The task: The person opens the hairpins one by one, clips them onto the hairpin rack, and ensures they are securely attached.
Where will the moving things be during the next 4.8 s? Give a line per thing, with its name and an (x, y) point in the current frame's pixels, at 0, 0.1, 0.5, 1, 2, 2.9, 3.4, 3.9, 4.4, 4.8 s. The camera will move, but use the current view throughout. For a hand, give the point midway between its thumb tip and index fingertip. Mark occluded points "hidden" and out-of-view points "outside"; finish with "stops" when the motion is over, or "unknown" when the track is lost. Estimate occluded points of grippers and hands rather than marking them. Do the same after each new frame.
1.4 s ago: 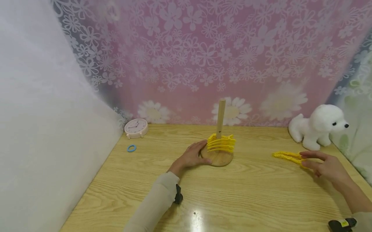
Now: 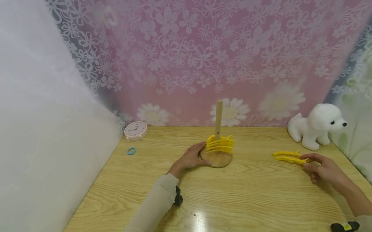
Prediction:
yellow hair clip: (291, 159) (290, 159) (286, 148) (270, 141) (237, 132) (220, 134) stops
right hand: (304, 161) (302, 160) (298, 150) (284, 143) (250, 132) (233, 132) (232, 133) (231, 134) (230, 133) (239, 134)

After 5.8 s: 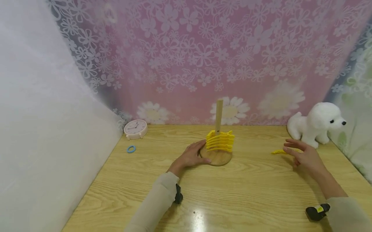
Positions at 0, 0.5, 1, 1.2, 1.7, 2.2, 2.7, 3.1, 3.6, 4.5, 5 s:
yellow hair clip: (281, 151) (287, 152) (285, 153) (282, 153) (283, 151) (276, 148) (267, 140) (259, 131) (241, 127) (221, 128) (221, 131)
right hand: (287, 144) (298, 150) (294, 155) (294, 156) (294, 152) (287, 148) (280, 139) (272, 132) (255, 127) (234, 126) (233, 128)

